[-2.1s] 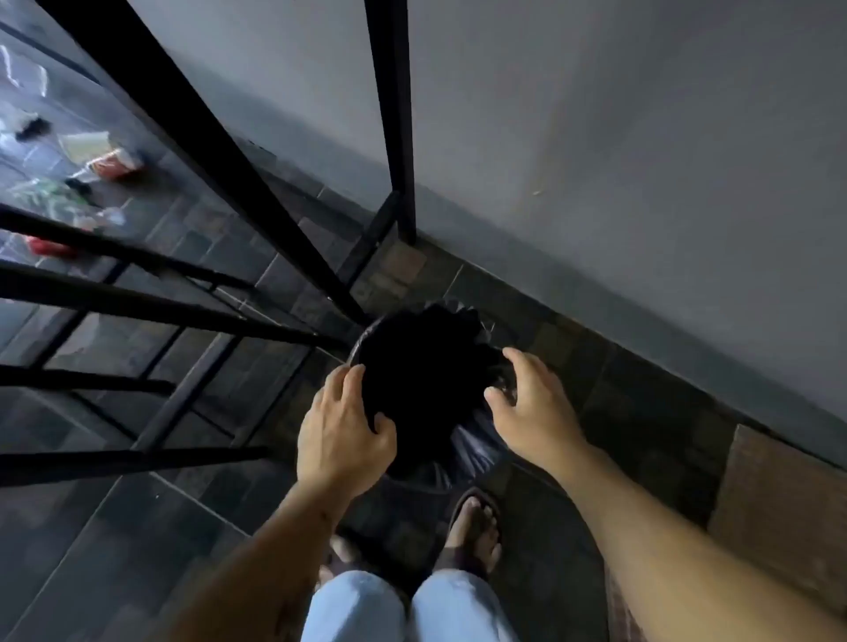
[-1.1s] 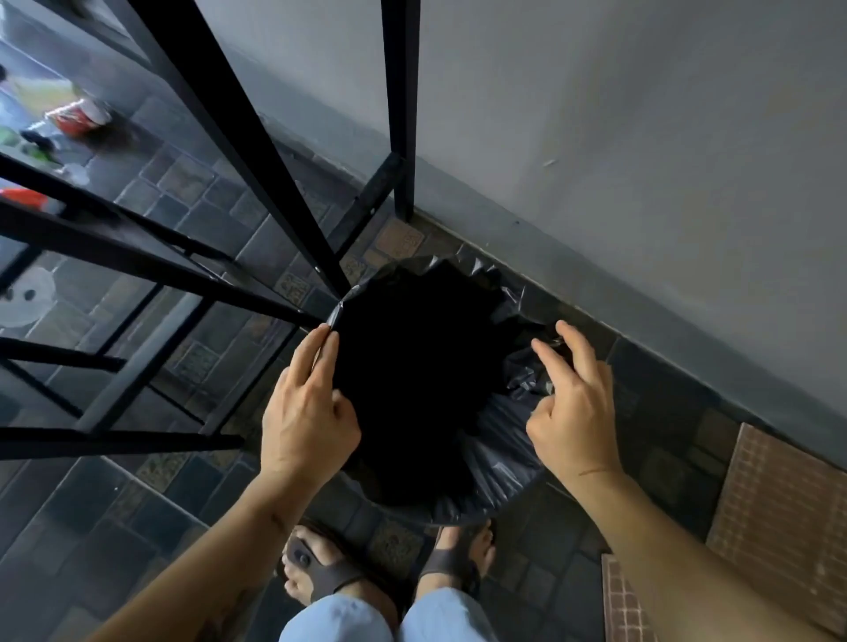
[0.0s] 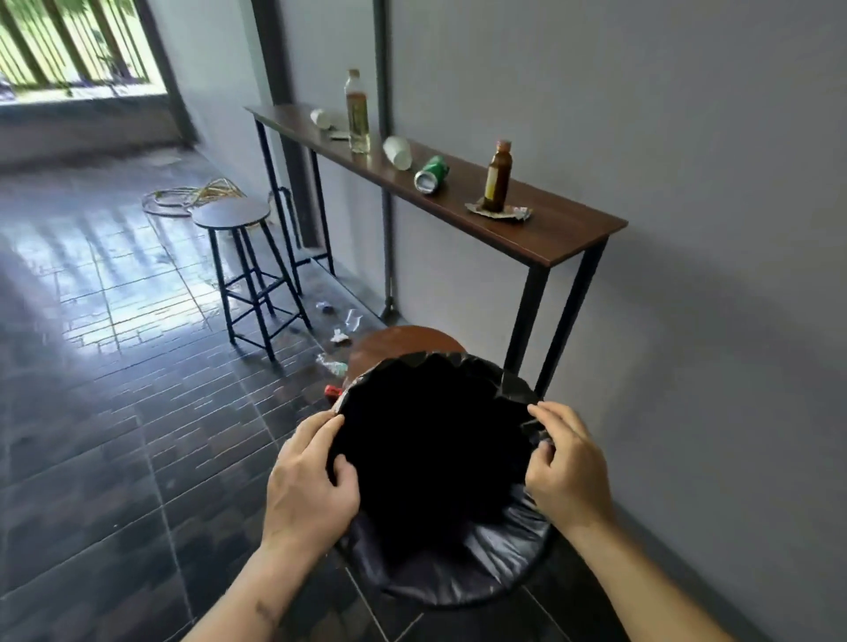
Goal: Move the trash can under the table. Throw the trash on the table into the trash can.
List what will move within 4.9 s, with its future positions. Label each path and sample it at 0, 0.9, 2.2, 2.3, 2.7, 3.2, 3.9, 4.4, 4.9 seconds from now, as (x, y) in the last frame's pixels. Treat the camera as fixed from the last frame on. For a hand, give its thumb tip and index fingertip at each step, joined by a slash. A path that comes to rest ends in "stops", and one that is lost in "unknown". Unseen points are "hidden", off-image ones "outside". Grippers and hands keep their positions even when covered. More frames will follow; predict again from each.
trash can with black liner: (443, 477) (189, 335) (234, 285) (241, 286) (244, 315) (257, 317) (254, 252) (245, 184) (260, 178)
left hand: (339, 464)/(342, 422) (93, 333)/(85, 306) (208, 269)/(216, 264) (215, 273)/(222, 268) (224, 304)/(229, 300) (232, 304)/(245, 301) (226, 243)/(239, 232) (215, 179)/(224, 157) (221, 171)/(232, 152)
right hand: (547, 448)/(529, 411) (264, 302)/(259, 284) (271, 288)/(285, 281) (276, 289)/(289, 282) (272, 318)/(285, 314) (293, 322)/(299, 314) (302, 256)/(298, 244) (298, 183)/(290, 170) (328, 127)/(343, 119)

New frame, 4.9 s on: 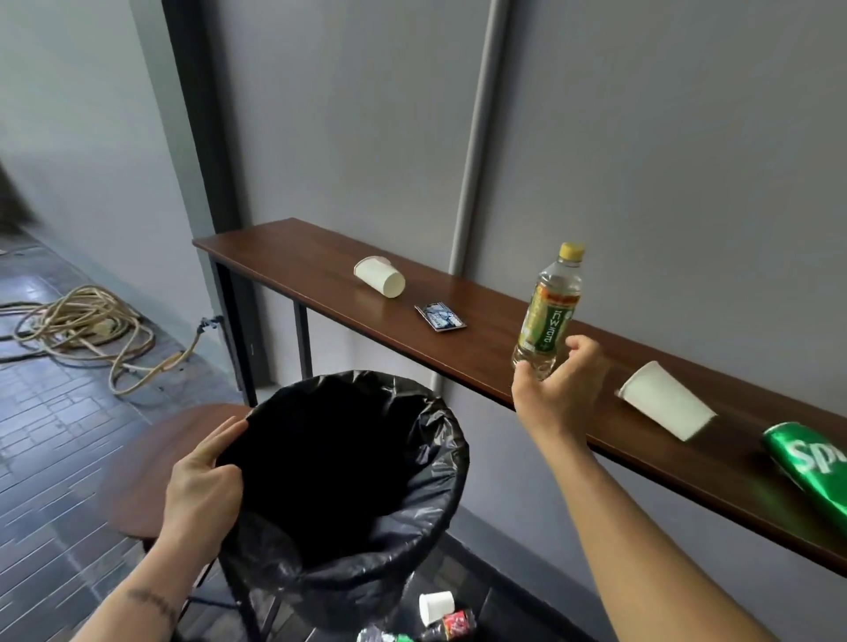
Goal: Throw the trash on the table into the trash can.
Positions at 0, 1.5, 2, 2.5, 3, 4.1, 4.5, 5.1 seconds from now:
trash can with black liner: (344, 483) (356, 437) (334, 424) (341, 409) (332, 409) (328, 406) (358, 436) (496, 544)
small blue foil packet: (439, 316) (439, 316) (439, 316) (433, 313) (338, 335) (447, 545) stops
white paper cup: (380, 275) (380, 275) (380, 275) (380, 275) (380, 275) (371, 274) (357, 362) (544, 600)
left hand: (234, 491)/(252, 423) (253, 436)/(263, 384) (244, 427)/(246, 377) (256, 393)/(275, 354) (265, 385)/(280, 350) (253, 388)/(274, 348) (291, 404)/(316, 365) (395, 493)/(424, 436)
right hand: (528, 367)/(564, 349) (405, 381)/(400, 370) (436, 334)/(443, 313) (435, 323)/(438, 317) (340, 349)/(346, 336) (372, 286)/(378, 267) (359, 381)/(367, 347) (515, 526)/(508, 481)

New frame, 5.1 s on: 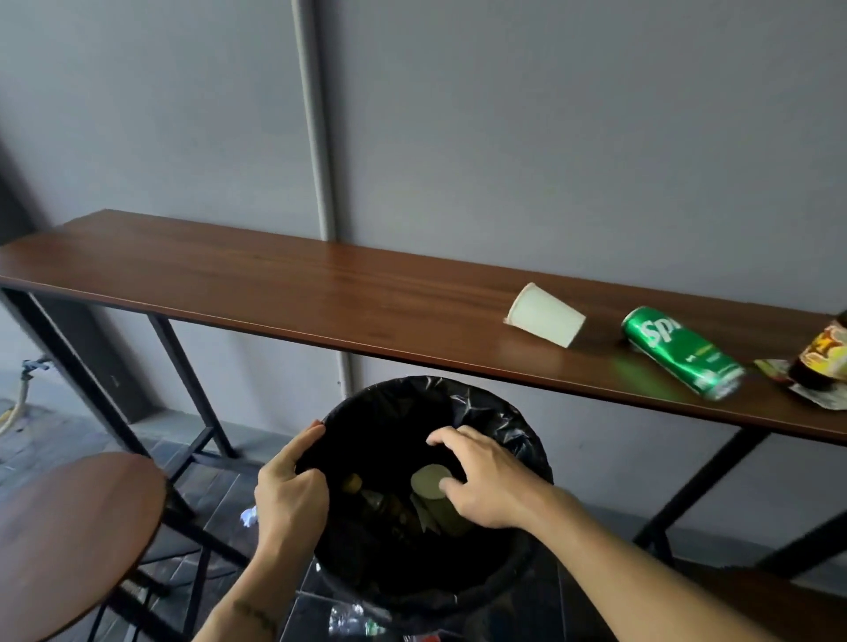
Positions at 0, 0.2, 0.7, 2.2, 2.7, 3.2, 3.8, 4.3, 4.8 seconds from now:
trash can with black liner: (426, 500) (475, 526) (523, 524) (690, 561) (698, 559) (707, 557) (660, 553) (567, 523) (443, 505)
small brown glass bottle: (824, 355) (824, 355) (824, 355) (824, 355) (828, 334) (811, 352) hidden hidden hidden
colorful snack wrapper: (805, 384) (805, 384) (805, 384) (805, 384) (749, 378) (657, 390) (528, 477) (454, 527) (454, 527)
white paper cup: (545, 315) (545, 315) (545, 315) (545, 315) (545, 315) (545, 315) (545, 315) (537, 312) (502, 322)
left hand: (311, 492)/(328, 422) (363, 513)/(377, 439) (404, 484)/(421, 419) (583, 550)/(573, 475) unknown
right hand: (441, 476)/(425, 436) (521, 471)/(499, 433) (611, 442)/(595, 404) outside (805, 351)/(821, 351) (785, 384)/(787, 376) (633, 578)/(632, 575) (570, 338)/(567, 302) (533, 346)/(527, 307)

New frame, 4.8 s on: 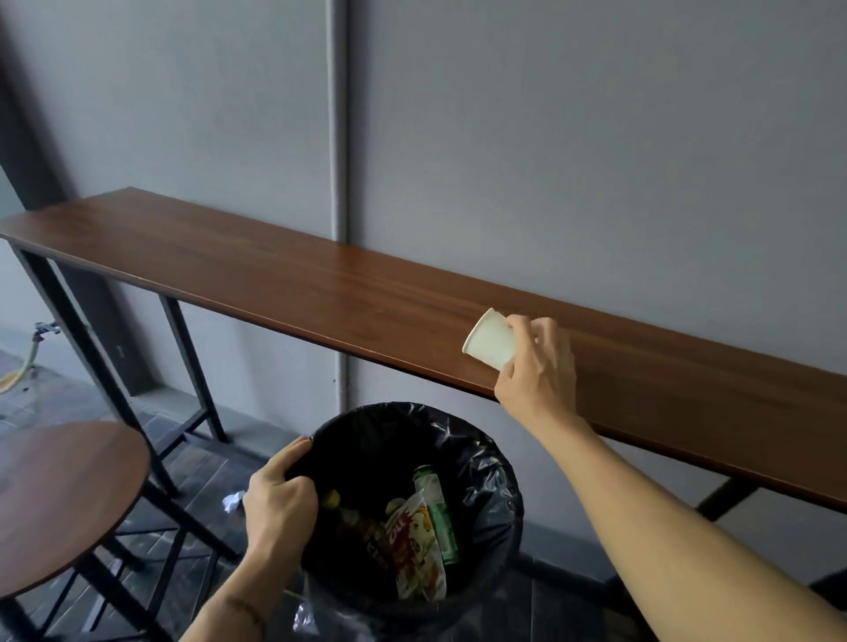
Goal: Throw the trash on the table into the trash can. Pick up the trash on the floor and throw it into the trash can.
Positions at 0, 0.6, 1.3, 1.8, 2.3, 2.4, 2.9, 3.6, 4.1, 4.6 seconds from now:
trash can with black liner: (408, 514) (409, 503) (422, 534) (321, 586) outside outside outside (251, 596) stops
white paper cup: (492, 340) (402, 430) (254, 601) stops
crushed clear bottle with green label: (306, 617) (306, 617) (306, 617) (306, 617) (306, 617) (306, 617) (306, 617) (306, 617) (306, 617) (315, 587)
left hand: (305, 500)/(316, 438) (310, 485)/(319, 426) (319, 551)/(317, 471) (158, 641)/(173, 539) outside/(130, 636) outside outside (197, 631)/(202, 596) (224, 614)/(219, 596) (257, 621)/(257, 621)
right hand: (519, 368)/(516, 328) (414, 458)/(423, 417) (445, 491)/(434, 439) (411, 503)/(419, 472) (345, 623)/(342, 570) outside/(321, 591) (330, 616)/(325, 586) (303, 556)/(299, 535) (333, 593)/(331, 579) (327, 626)/(332, 595)

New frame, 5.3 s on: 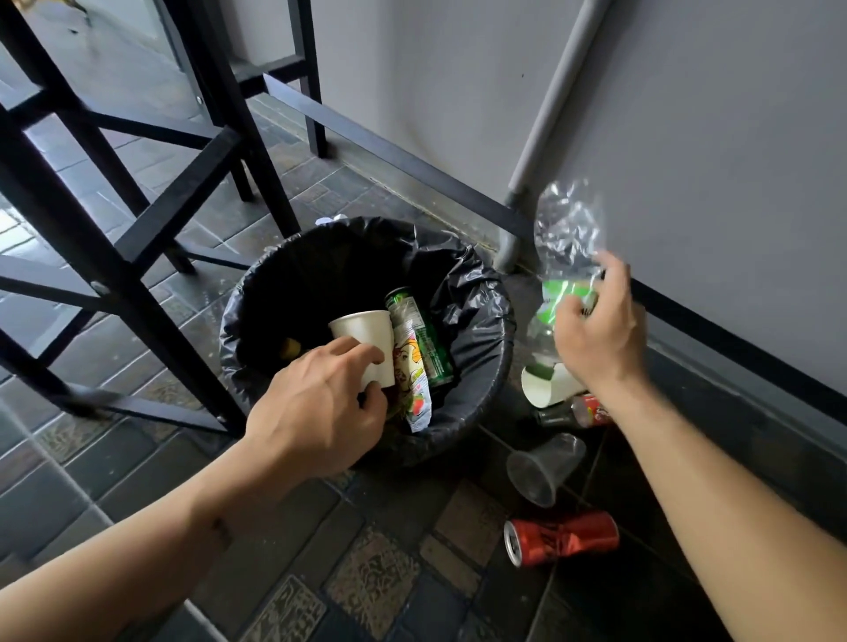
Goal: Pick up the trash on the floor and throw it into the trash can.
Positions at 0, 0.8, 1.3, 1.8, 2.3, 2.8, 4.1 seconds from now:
crushed clear bottle with green label: (565, 275) (413, 341) stops
red soda can: (561, 537) (561, 537) (561, 537) (563, 553) (686, 474) (641, 298) (412, 367)
clear plastic cup: (545, 467) (545, 467) (545, 467) (573, 474) (605, 408) (505, 249) (323, 318)
left hand: (378, 379)/(380, 354) (378, 371)/(402, 356) (599, 456)/(610, 430) (581, 499)/(555, 457) (635, 453)/(607, 377) (533, 294)/(536, 187) (578, 349)/(594, 340)
right hand: (577, 296)/(590, 254) (507, 314)/(496, 276) (608, 545)/(596, 514) (611, 577)/(590, 528) (720, 513)/(713, 452) (680, 348)/(690, 276) (649, 394)/(636, 365)

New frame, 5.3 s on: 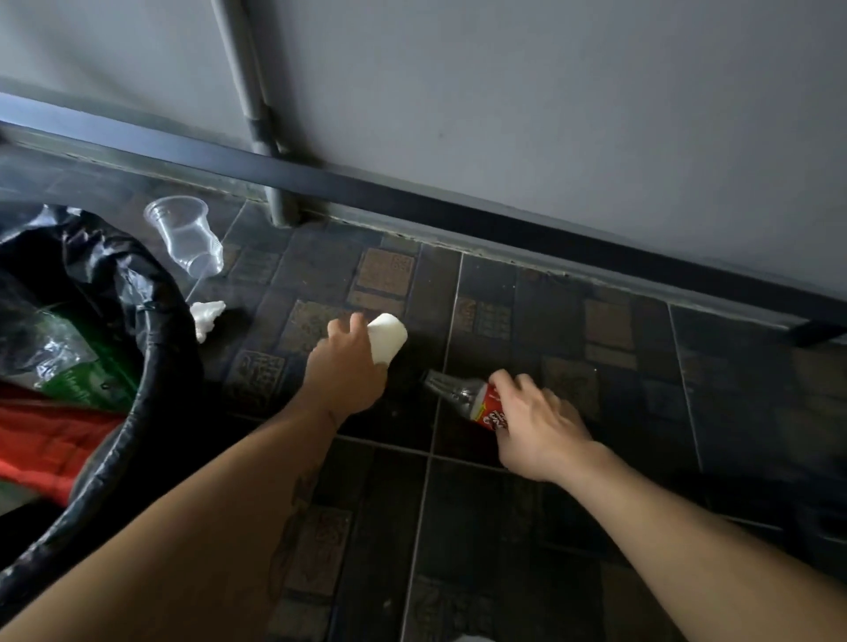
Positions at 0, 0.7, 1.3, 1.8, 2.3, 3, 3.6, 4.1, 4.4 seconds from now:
trash can with black liner: (73, 397) (73, 397) (73, 397) (73, 397) (98, 381) (450, 351) (486, 350) stops
white paper cup: (383, 339) outside outside outside (256, 296) (256, 296) (256, 296) (256, 296) hidden
clear bottle with red label: (479, 401) outside outside outside outside outside hidden hidden hidden
left hand: (387, 367)/(364, 326) outside outside outside outside (291, 393)/(279, 287) (154, 341)/(170, 284) outside outside
right hand: (494, 440)/(490, 374) (46, 207)/(104, 113) (33, 342)/(47, 255) (103, 351)/(76, 284) (200, 358)/(116, 235) (588, 370)/(571, 283) (334, 223)/(312, 159) (90, 222)/(64, 184) (141, 239)/(139, 217)

